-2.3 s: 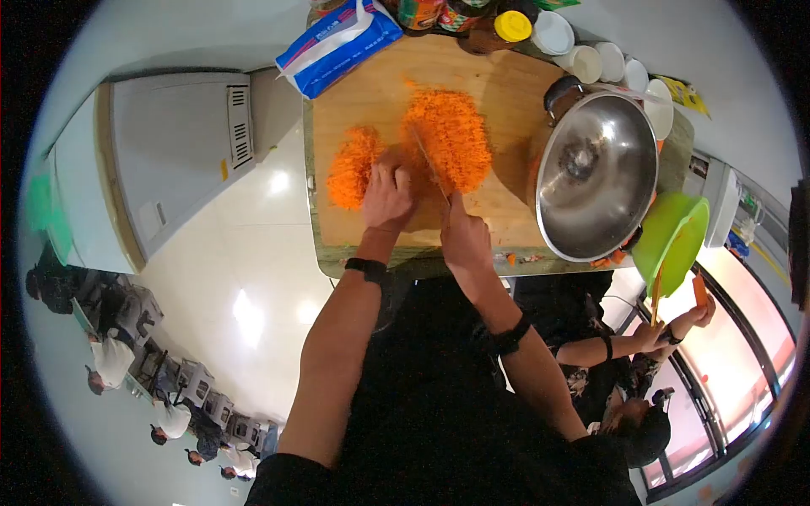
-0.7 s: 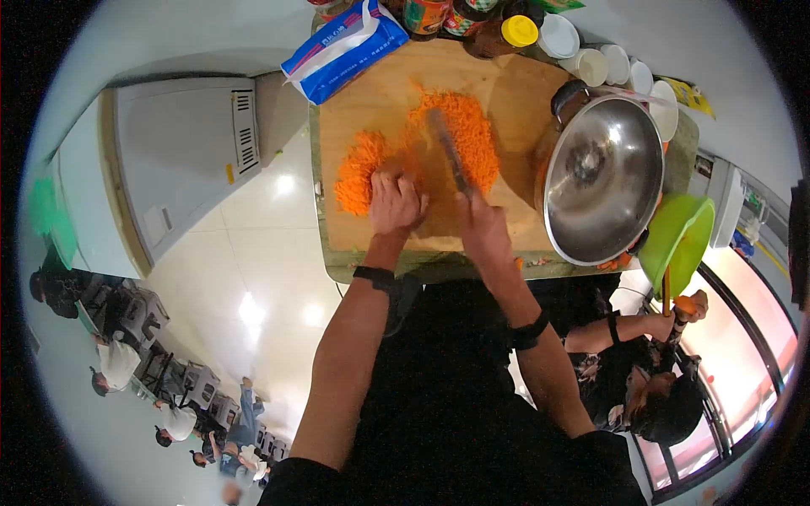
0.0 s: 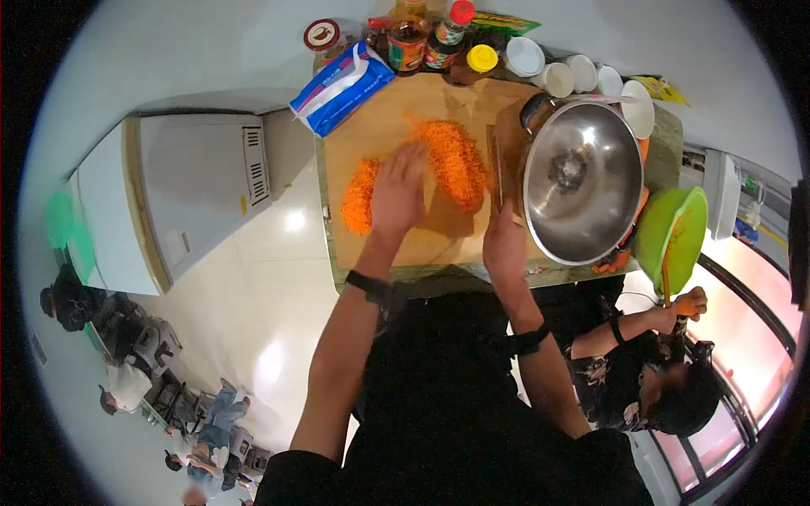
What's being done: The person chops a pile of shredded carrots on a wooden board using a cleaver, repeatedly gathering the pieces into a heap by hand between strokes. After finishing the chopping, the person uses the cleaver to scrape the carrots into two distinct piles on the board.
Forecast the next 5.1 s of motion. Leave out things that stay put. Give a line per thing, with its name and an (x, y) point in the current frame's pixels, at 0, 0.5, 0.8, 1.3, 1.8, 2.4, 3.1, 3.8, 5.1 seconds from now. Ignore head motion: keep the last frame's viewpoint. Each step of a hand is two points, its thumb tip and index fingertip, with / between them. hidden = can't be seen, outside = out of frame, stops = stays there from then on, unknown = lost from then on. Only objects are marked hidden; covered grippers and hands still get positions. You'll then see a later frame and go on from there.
cleaver: (495, 171) (470, 166) (447, 151) (465, 181) (458, 178) (455, 175) (449, 189) (447, 179) (447, 172)
pile of chopped carrot: (453, 163) (455, 178) (441, 183) (447, 183) (445, 175) stops
left hand: (420, 182)/(420, 153) (445, 170)/(446, 142) (418, 146)/(421, 116) (439, 187)/(447, 162) (437, 194)/(439, 169) (429, 198)/(426, 178) (425, 192)/(414, 172) stops
right hand: (491, 214)/(504, 199) (483, 208)/(488, 191) (471, 197)/(475, 178) (471, 226)/(476, 215) (468, 221)/(472, 206) (467, 216)/(475, 200) (465, 232)/(472, 220) (465, 221)/(470, 211) (458, 210)/(466, 199)

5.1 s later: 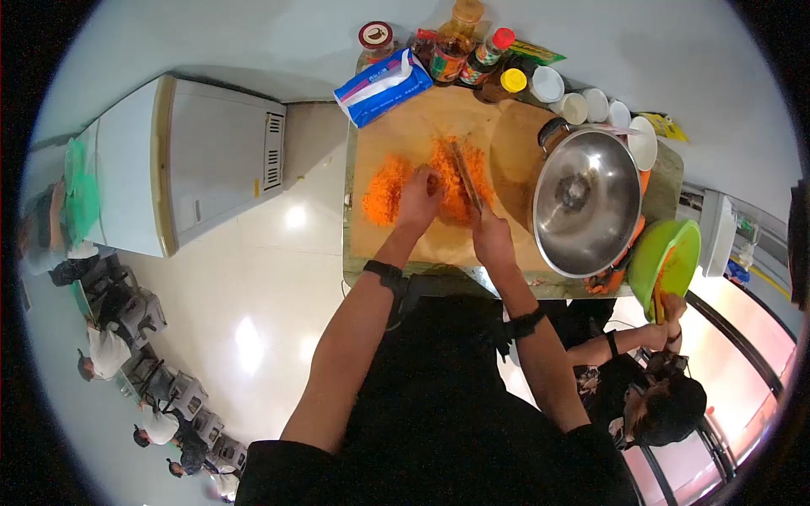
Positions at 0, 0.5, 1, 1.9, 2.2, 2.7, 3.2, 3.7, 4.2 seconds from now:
cleaver: (467, 178) (471, 185) (476, 183) (479, 176) (508, 199) (494, 189) (466, 195) stops
left hand: (444, 189)/(437, 180) (445, 188)/(437, 181) (443, 189)/(436, 178) (445, 193)/(438, 176) (443, 161)/(447, 137) (441, 201)/(440, 178) (445, 207)/(440, 188) (434, 214)/(432, 203) (431, 215)/(430, 207)
right hand: (473, 213)/(481, 205) (481, 229)/(489, 211) (486, 220)/(495, 212) (484, 206)/(492, 204) (507, 233)/(511, 224) (496, 226)/(502, 225) (467, 225)/(473, 215) (465, 228)/(471, 227) (466, 233)/(473, 226)

